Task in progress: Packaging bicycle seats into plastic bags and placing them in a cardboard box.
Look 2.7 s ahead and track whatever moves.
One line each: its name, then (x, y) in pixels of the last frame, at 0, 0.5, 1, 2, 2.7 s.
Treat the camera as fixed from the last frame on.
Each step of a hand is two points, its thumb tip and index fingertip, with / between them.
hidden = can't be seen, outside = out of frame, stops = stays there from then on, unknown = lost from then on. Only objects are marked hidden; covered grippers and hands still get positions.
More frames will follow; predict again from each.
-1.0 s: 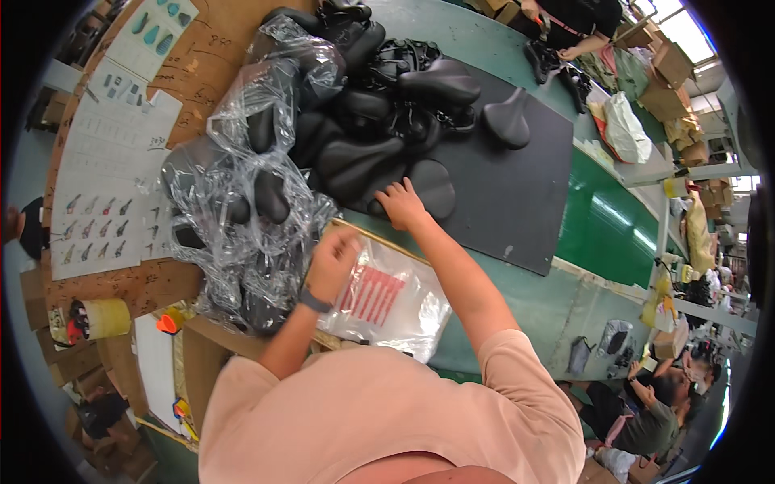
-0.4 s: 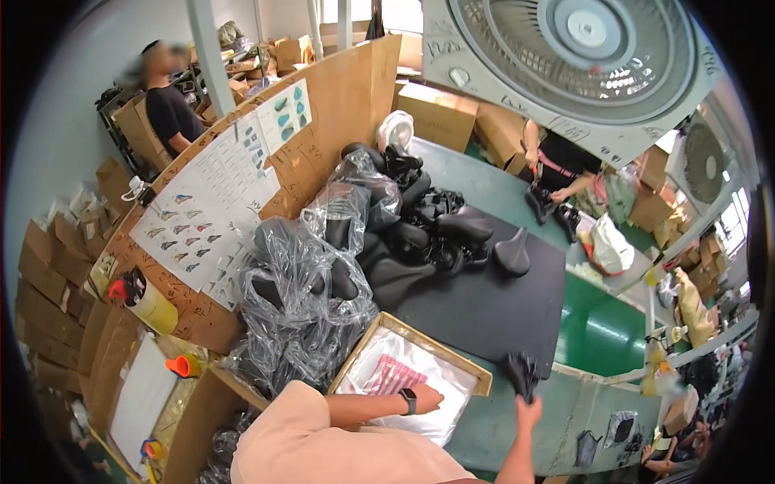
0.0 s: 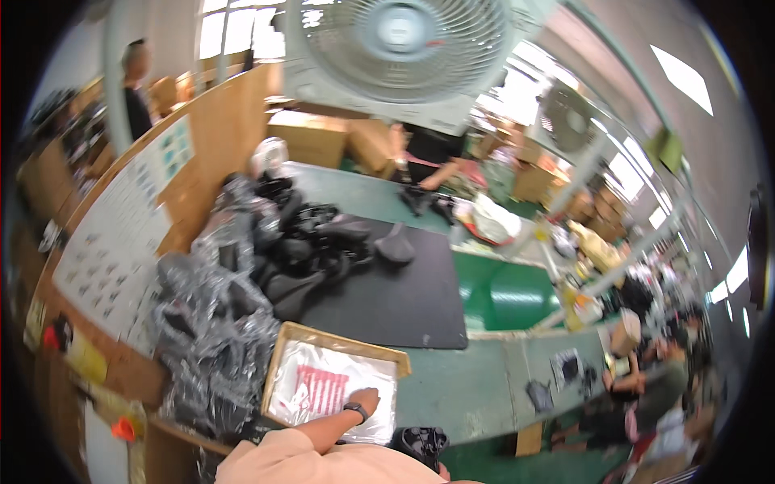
black bicycle seat: (423, 445) (426, 419) (414, 446) (389, 428) (424, 420)
clear plastic bag with red print: (329, 391) (329, 391) (337, 391) (331, 408) (329, 411)
left hand: (381, 399)/(375, 397) (379, 396)/(371, 394) (348, 389)/(350, 395) (356, 446)/(358, 448) (305, 385)/(303, 402)
right hand: (423, 463)/(436, 454) (415, 439)/(436, 433) (399, 454)/(401, 463) (380, 459)/(372, 447) (407, 465)/(403, 442)

